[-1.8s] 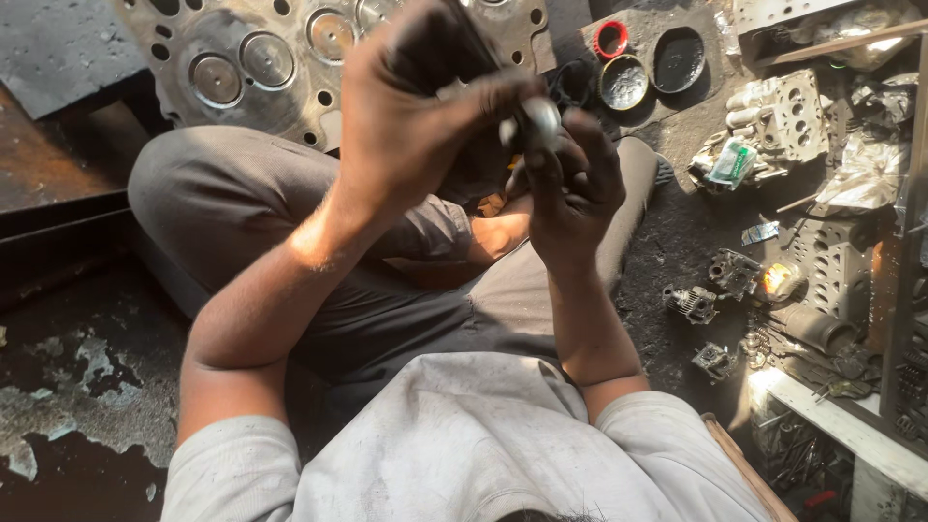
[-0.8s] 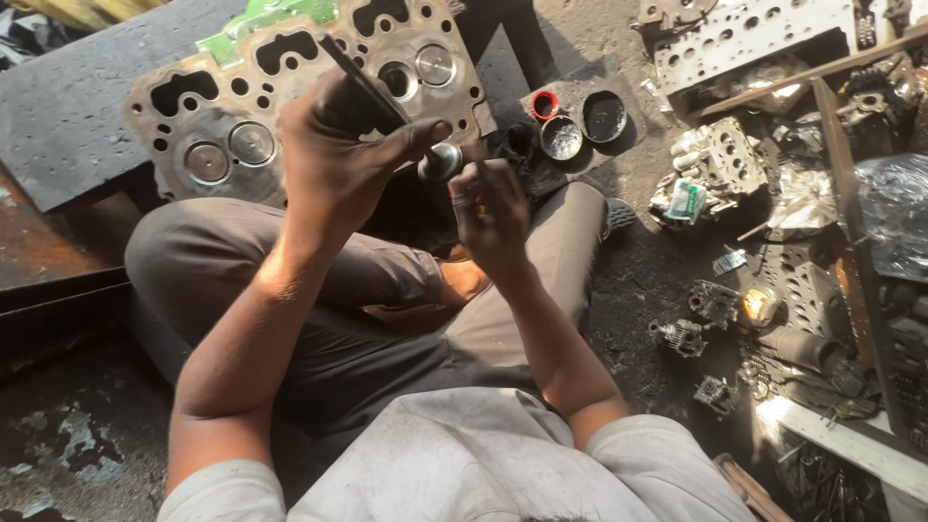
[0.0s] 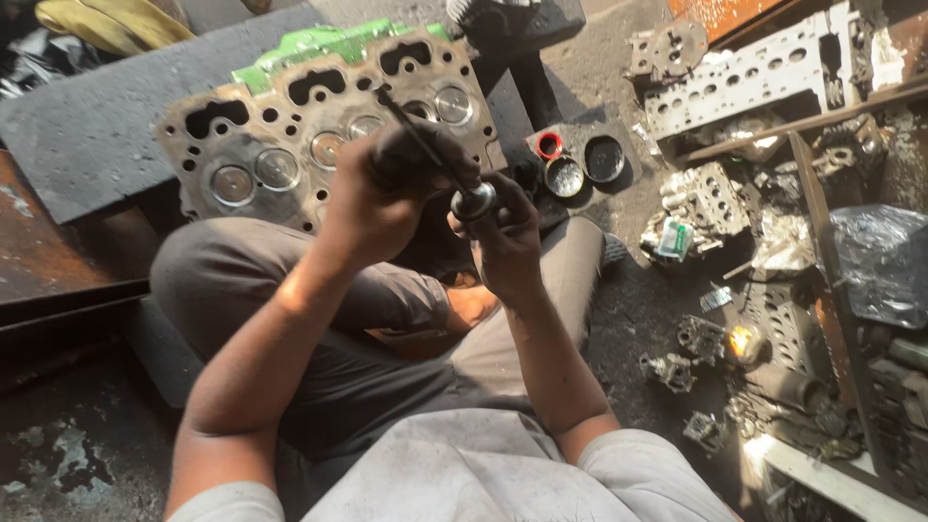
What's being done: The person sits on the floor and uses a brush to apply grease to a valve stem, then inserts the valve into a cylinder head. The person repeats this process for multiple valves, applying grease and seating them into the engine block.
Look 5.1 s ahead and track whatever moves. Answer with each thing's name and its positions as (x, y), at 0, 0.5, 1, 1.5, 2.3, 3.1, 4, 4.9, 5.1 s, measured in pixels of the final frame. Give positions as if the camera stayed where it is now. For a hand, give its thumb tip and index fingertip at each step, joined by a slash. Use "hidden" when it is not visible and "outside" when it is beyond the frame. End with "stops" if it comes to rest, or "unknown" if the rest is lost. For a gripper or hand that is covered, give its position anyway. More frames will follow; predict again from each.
metal engine valve: (432, 151) (457, 134) (561, 64) (447, 111) (419, 119) stops
black lapping stick with orange suction cup: (486, 214) (486, 214) (486, 214) (486, 214) (486, 214) (486, 214) (504, 201) (426, 100) (426, 101)
left hand: (444, 177)/(453, 156) (466, 171)/(465, 153) (429, 120)/(430, 100) (295, 10)/(293, 3) (314, 26)/(312, 20) (396, 160)/(408, 98) (399, 109)/(383, 58) (346, 33)/(325, 36) (359, 38)/(340, 41)
right hand: (471, 208)/(475, 180) (525, 161)/(507, 103) (569, 73)/(637, 55) (451, 107)/(464, 86) (420, 222)/(427, 222) (436, 251)/(448, 235) (520, 190)/(522, 190) (428, 128)/(427, 110) (426, 125)/(430, 108)

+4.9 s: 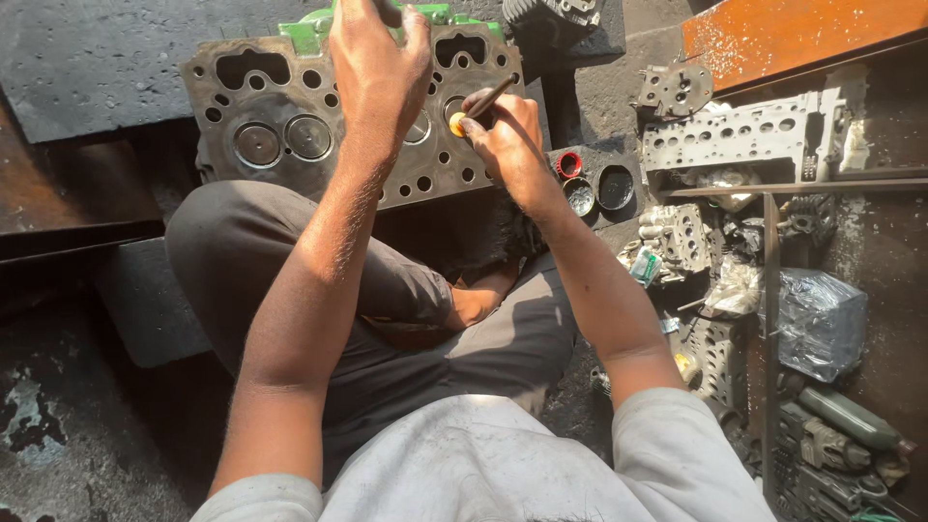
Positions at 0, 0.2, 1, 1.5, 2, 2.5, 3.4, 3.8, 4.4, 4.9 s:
metal engine valve: (458, 115) (458, 115) hidden hidden hidden hidden (497, 111) (449, 57) (450, 73) (454, 85)
black lapping stick with orange suction cup: (484, 101) (484, 103) (488, 61) (470, 79) (463, 72) (475, 78) (628, 132) (553, 177) (489, 215) (489, 215)
left hand: (410, 10)/(388, 6) (423, 19)/(402, 16) (479, 35)/outside outside outside outside (474, 34)/(486, 47) (435, 33)/(436, 22) (439, 38)/(431, 39) (440, 43)/(427, 42)
right hand: (462, 122)/(465, 104) (461, 119)/(469, 103) (493, 1)/outside (476, 63)/(446, 33) (507, 35)/(474, 27) (445, 85)/(497, 36) (550, 116)/(538, 124) (490, 235)/(503, 239) (553, 237)/(563, 205) (553, 233)/(558, 206)

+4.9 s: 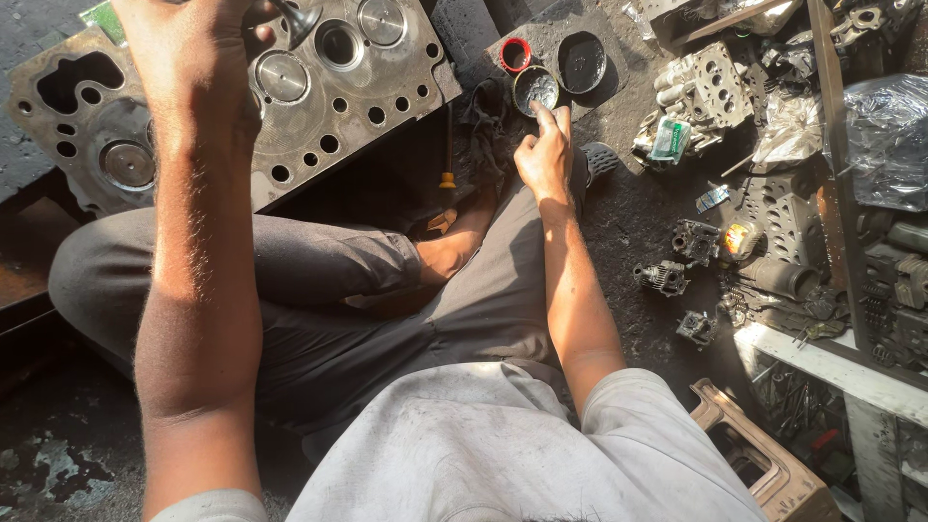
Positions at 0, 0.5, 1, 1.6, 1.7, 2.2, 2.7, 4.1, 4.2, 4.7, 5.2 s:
metal engine valve: (283, 10) (283, 7) outside (343, 10) (278, 4) (293, 44) (327, 63) (325, 53) (332, 59) (319, 50) (324, 59)
left hand: outside outside outside (390, 65)/outside (343, 60)/outside (331, 86)/(325, 53) (356, 92)/(357, 62) (374, 99)/(358, 67) (376, 100)/(360, 72) (374, 88)/(354, 73) (374, 92)/(351, 82)
right hand: (533, 139)/(530, 106) (534, 137)/(526, 104) (522, 128)/(516, 94) (463, 170)/(498, 29) (420, 150)/(463, 16) (402, 147)/(398, 74) (419, 146)/(392, 99) (413, 140)/(423, 97) (407, 144)/(437, 88) (406, 151)/(393, 127) (404, 154)/(393, 99)

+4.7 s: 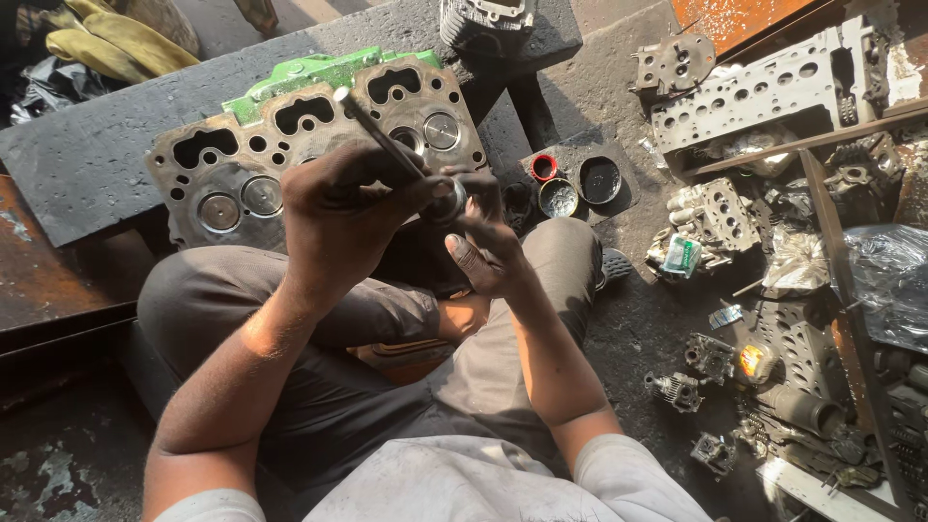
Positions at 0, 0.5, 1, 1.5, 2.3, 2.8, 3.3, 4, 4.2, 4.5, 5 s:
metal engine valve: (397, 152) (398, 159) (384, 155) (390, 156) (383, 151) (351, 126) (349, 130) (344, 122) (339, 118) (333, 115) (340, 125)
left hand: (434, 184)/(422, 172) (434, 187)/(418, 177) (430, 178)/(400, 176) (435, 172)/(396, 180) (431, 166)/(393, 178) (388, 132)/(360, 143) (349, 85)/(344, 89) (339, 88)/(334, 97) (321, 99)/(314, 98) (324, 81)/(314, 79) (328, 87)/(320, 90)
right hand: (446, 233)/(442, 213) (443, 236)/(444, 193) (451, 228)/(465, 178) (446, 216)/(453, 192) (448, 224)/(443, 179) (473, 260)/(460, 226) (442, 275)/(442, 214) (450, 283)/(426, 230) (500, 246)/(492, 192) (574, 196)/(559, 158) (568, 210)/(547, 174)

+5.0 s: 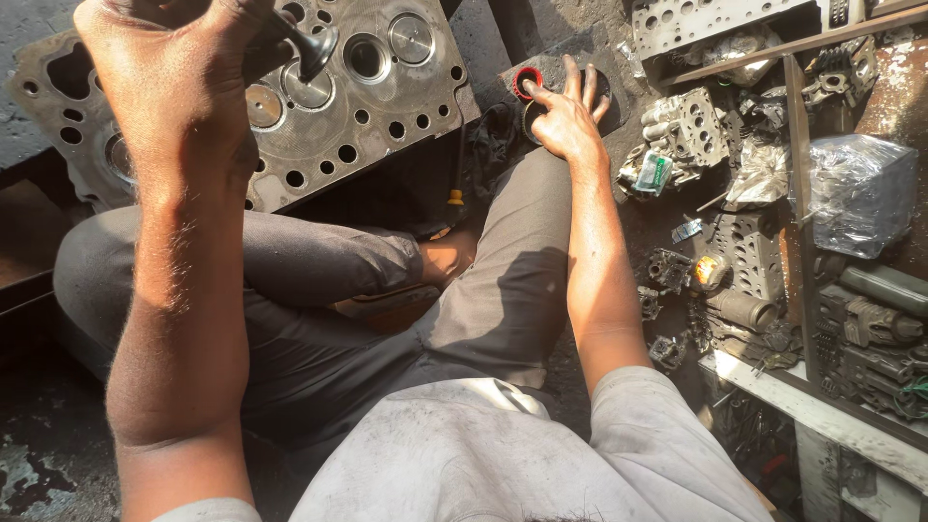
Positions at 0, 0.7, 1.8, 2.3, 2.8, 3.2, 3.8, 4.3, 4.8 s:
metal engine valve: (281, 29) outside (347, 26) (334, 11) (318, 22) (315, 14) outside outside outside
left hand: outside outside (383, 62)/(379, 31) (365, 48)/(353, 38) (348, 59)/(348, 32) (346, 52)/(350, 26) outside outside outside
right hand: (548, 130)/(525, 87) (540, 112)/(521, 55) (455, 155)/(447, 95) (453, 154)/(425, 62) (444, 145)/(416, 75) (444, 144)/(425, 58) (404, 226)/(375, 201) (397, 221)/(404, 220) (395, 206)/(398, 200)

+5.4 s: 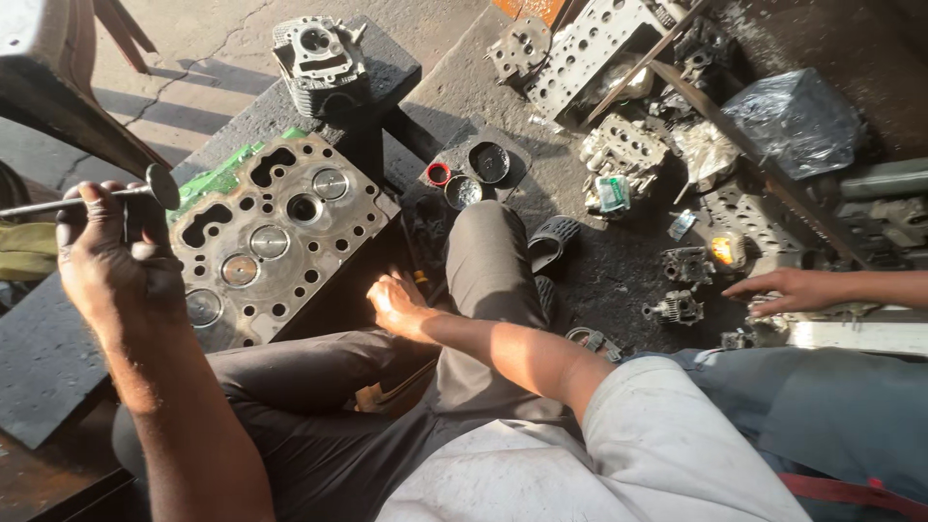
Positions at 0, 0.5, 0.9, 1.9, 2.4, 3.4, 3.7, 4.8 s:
metal engine valve: (87, 200) (66, 201) (70, 190) (271, 190) (314, 226) (328, 190) (325, 199) (309, 212)
left hand: (81, 188)/(84, 189) (64, 194)/(75, 191) (117, 180)/(103, 184) (273, 201)/(248, 187) (312, 237)/(309, 213) (133, 183)/(108, 184) (143, 181)/(119, 179) (190, 173)/(163, 168)
right hand: (368, 309)/(370, 291) (389, 317)/(397, 310) (398, 317)/(405, 308) (328, 242)/(290, 170) (341, 209)/(328, 177) (332, 192)/(335, 170) (343, 212)/(311, 191) (327, 232)/(332, 214)

